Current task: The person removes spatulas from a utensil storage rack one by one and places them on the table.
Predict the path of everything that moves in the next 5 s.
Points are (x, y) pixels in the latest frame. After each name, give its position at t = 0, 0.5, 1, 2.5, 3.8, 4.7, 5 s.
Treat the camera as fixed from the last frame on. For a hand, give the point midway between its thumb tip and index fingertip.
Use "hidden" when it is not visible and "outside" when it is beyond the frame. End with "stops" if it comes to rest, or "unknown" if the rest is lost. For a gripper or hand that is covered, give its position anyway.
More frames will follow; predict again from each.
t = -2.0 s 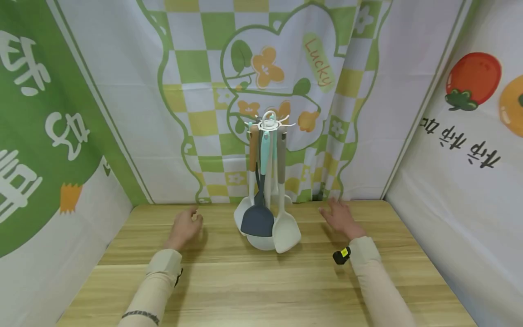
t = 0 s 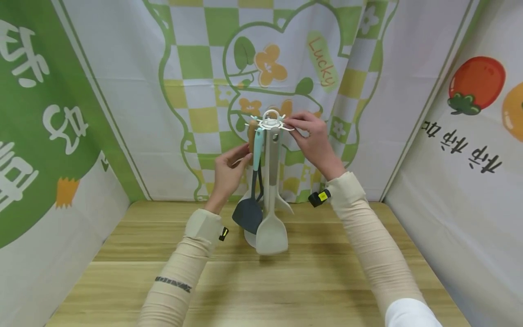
white spatula with wooden handle: (249, 180) (249, 180) (249, 179) (233, 173) (223, 184) stops
left hand: (243, 149) (245, 149) (245, 148) (230, 142) (219, 152) (218, 154) (218, 156)

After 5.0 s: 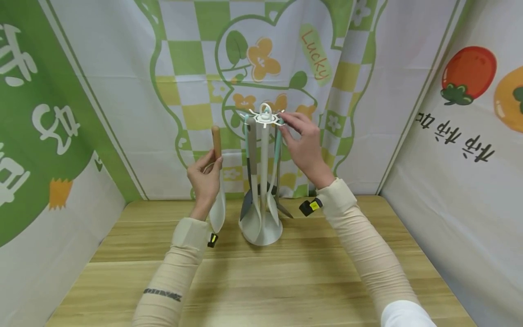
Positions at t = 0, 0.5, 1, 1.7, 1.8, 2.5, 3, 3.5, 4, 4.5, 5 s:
white spatula with wooden handle: (220, 185) (220, 188) (221, 191) (222, 198) (222, 200) (220, 210) (221, 217) (221, 221) (221, 226) (220, 233) (221, 238)
left hand: (213, 153) (212, 155) (212, 157) (214, 162) (215, 163) (213, 172) (214, 175) (215, 179) (217, 184) (217, 190) (220, 194)

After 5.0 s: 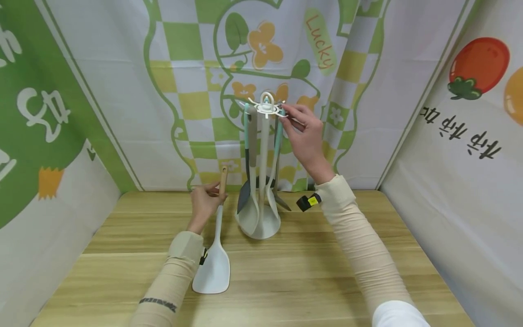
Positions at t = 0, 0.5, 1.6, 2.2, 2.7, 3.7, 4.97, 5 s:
left hand: (217, 187) (217, 189) (215, 201) (215, 206) (214, 208) (215, 208) (233, 154) (234, 153)

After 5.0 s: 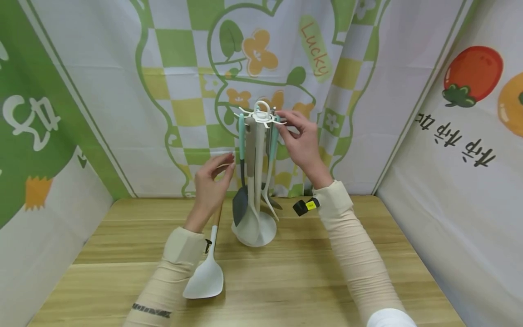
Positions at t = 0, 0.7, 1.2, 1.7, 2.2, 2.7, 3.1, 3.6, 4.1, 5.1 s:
dark spatula with teal handle: (243, 174) (243, 175) (240, 175) (239, 173) (236, 174) (232, 176) (226, 179) (224, 184) (220, 185) (215, 190)
left hand: (228, 160) (237, 148) (235, 147) (232, 144) (229, 144) (224, 146) (218, 148) (216, 152) (212, 154) (205, 157)

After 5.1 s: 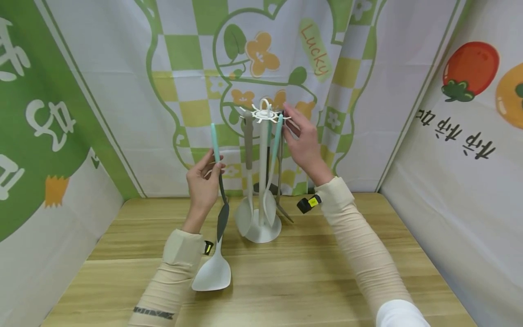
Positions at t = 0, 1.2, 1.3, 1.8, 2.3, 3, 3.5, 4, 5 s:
dark spatula with teal handle: (221, 186) (216, 190) (216, 190) (213, 192) (210, 193) (203, 196) (198, 200) (190, 207) (180, 221)
left hand: (211, 155) (207, 158) (206, 158) (204, 159) (201, 161) (192, 163) (189, 167) (183, 173) (173, 185)

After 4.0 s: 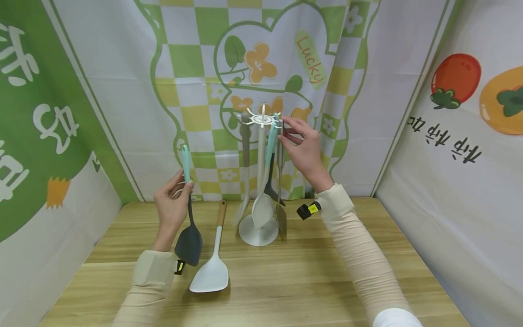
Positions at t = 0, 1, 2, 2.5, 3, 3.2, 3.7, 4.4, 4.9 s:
dark spatula with teal handle: (190, 208) (180, 222) (178, 226) (178, 229) (178, 233) (178, 233) (180, 236) (180, 239) (180, 240)
left hand: (183, 175) (174, 187) (174, 194) (176, 197) (177, 200) (176, 201) (180, 203) stops

